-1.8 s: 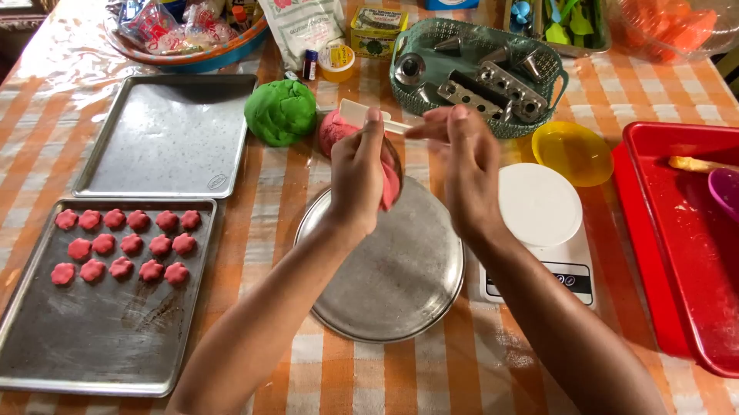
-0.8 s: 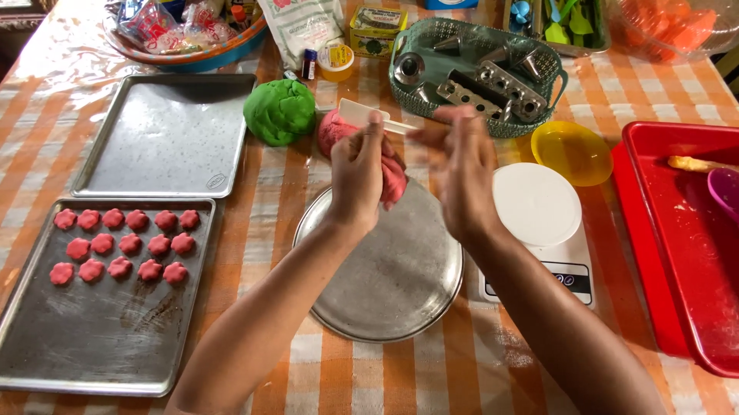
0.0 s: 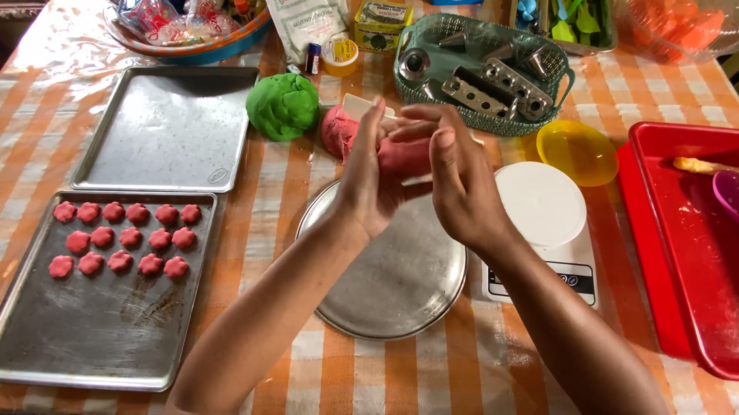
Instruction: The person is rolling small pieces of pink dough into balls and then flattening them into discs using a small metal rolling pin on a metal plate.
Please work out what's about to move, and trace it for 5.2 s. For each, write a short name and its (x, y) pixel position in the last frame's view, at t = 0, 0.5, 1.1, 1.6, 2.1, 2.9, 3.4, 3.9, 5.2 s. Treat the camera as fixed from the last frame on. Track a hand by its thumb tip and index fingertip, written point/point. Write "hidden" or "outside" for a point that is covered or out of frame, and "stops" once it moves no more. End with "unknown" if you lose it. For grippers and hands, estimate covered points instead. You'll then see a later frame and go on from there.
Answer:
small piece of pink dough: (405, 158) (419, 158) (400, 155) (432, 169) (430, 169) (401, 172) hidden hidden hidden
left hand: (378, 98)/(419, 126) (447, 158)/(440, 152) (380, 112)/(421, 138) (473, 178)/(454, 114) (390, 120)/(409, 112) (398, 115)/(428, 126) (402, 128)/(425, 133) (400, 137)/(419, 134) (389, 139)/(393, 107)
right hand: (448, 126)/(398, 128) (444, 121)/(394, 170) (424, 146)/(395, 118) (447, 120)/(398, 139) (470, 109)/(420, 146) (414, 178)/(397, 104) (434, 148)/(411, 107) (452, 123)/(410, 76) (444, 141)/(425, 82)

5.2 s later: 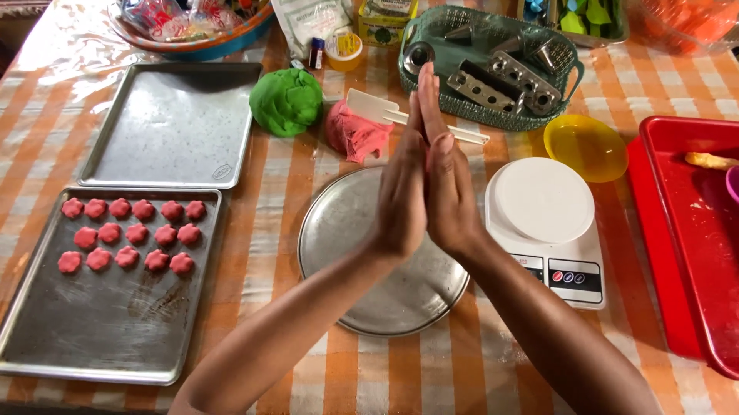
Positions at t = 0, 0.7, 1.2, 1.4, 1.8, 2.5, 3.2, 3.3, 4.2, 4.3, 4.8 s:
small piece of pink dough: hidden (367, 219) (382, 237) (375, 241) (378, 242) (385, 243) stops
small metal rolling pin: hidden hidden hidden hidden hidden hidden (689, 287) (687, 291) (469, 137) (420, 161) (390, 219)
left hand: (393, 139)/(397, 106) (263, 86)/(275, 20) (268, 67)/(299, 36) (279, 69)/(314, 40) (282, 68)/(318, 43) (528, 217)/(543, 211) (656, 279)/(679, 271) (648, 271)/(677, 265) (409, 152)/(451, 77) (386, 166)/(405, 109) (348, 235)/(349, 214)
right hand: (448, 142)/(429, 81) (349, 217)/(368, 222) (375, 252)/(378, 243) (377, 248)/(399, 254) (352, 274)/(358, 212) (643, 136)/(638, 130) (709, 272)/(672, 237) (711, 272)/(672, 247) (490, 169)/(487, 145) (447, 192)/(437, 164) (426, 235)/(423, 215)

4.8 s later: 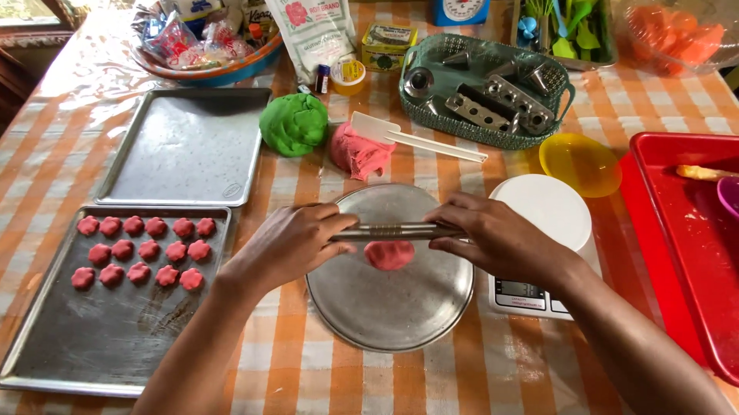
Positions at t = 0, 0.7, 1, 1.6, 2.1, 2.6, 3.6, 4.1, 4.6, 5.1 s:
small metal rolling pin: (393, 232) (391, 254) (388, 244) (389, 246) (390, 259) (387, 244) (388, 251) (390, 257) (391, 268) (393, 279)
left hand: (352, 247)/(352, 227) (356, 276)/(341, 254) (358, 256)/(341, 249) (360, 263)/(343, 247) (359, 299)/(343, 258) (358, 250)/(345, 249) (353, 265)/(340, 255) (363, 264)/(348, 253) (358, 286)/(343, 269) (355, 303)/(347, 273)
right hand: (427, 247)/(424, 227) (440, 266)/(441, 249) (435, 257)/(433, 244) (435, 257)/(429, 243) (437, 275)/(432, 257) (429, 251)/(430, 245) (430, 260)/(429, 248) (426, 273)/(418, 240) (428, 279)/(426, 264) (431, 296)/(435, 274)

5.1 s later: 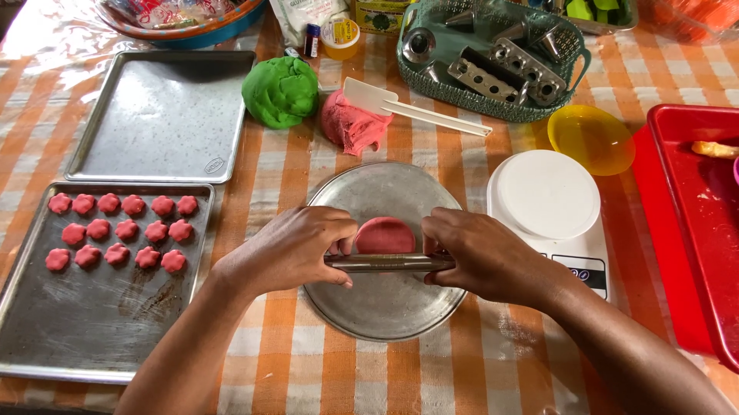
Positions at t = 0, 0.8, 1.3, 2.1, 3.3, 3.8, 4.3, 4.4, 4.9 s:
small metal rolling pin: (389, 263) (385, 246) (386, 236) (386, 225) (385, 208) (391, 245) stops
left hand: (348, 288)/(341, 257) (353, 259)/(336, 237) (355, 245)/(343, 240) (351, 232)/(344, 228) (352, 217)/(349, 210) (356, 253)/(353, 239) (356, 274)/(354, 253) (358, 267)/(348, 253) (360, 269)/(340, 250)
right hand: (428, 280)/(434, 257) (423, 261)/(432, 244) (427, 245)/(428, 236) (424, 238)/(424, 227) (421, 213)/(419, 196) (445, 256)/(434, 236) (441, 264)/(432, 249) (438, 264)/(433, 249) (439, 273)/(439, 241)

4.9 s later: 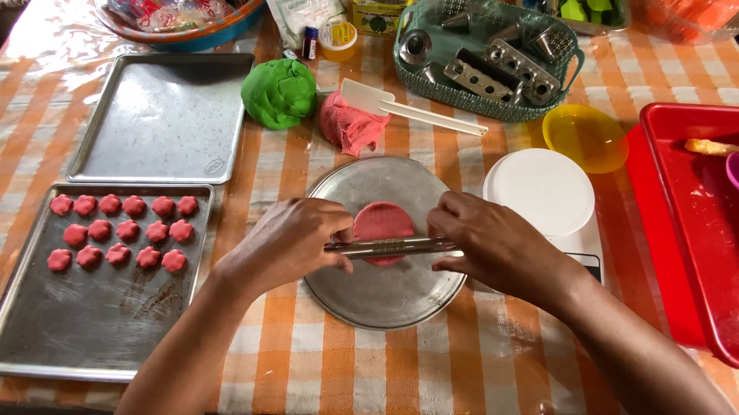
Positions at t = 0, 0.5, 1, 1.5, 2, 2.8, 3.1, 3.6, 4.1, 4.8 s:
small metal rolling pin: (390, 247) (391, 240) (389, 234) (393, 229) (395, 228) (393, 220) (390, 215) (391, 212) (388, 209) (389, 196)
left hand: (360, 268)/(339, 250) (350, 243)/(348, 242) (353, 241)/(344, 238) (344, 234)/(341, 239) (352, 233)/(340, 242) (337, 241)/(322, 236) (334, 233)/(325, 234) (323, 223)/(323, 230) (335, 223)/(328, 230) (333, 211)/(338, 208)
right hand: (437, 272)/(437, 240) (430, 249)/(433, 242) (426, 242)/(431, 236) (425, 238)/(424, 227) (424, 234)/(432, 229) (430, 232)/(429, 222) (428, 226)/(424, 211) (433, 220)/(431, 205) (432, 215)/(428, 205) (431, 204)/(425, 190)

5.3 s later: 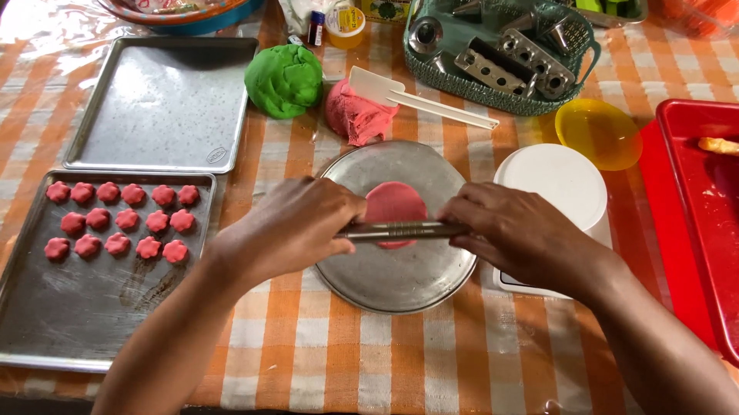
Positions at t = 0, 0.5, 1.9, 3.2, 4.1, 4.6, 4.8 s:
small metal rolling pin: (401, 232) (400, 238) (400, 221) (398, 211) (399, 201) (396, 192) (399, 195)
left hand: (354, 245)/(347, 230) (354, 253)/(346, 240) (351, 234)/(338, 233) (347, 233)/(343, 209) (351, 218)/(341, 202) (346, 203)/(343, 199) (350, 211)/(341, 193)
right hand: (455, 244)/(448, 225) (450, 246)/(443, 236) (437, 229)/(439, 220) (442, 221)/(445, 209) (444, 212)/(450, 200) (437, 196)/(437, 185) (445, 204)/(444, 183)

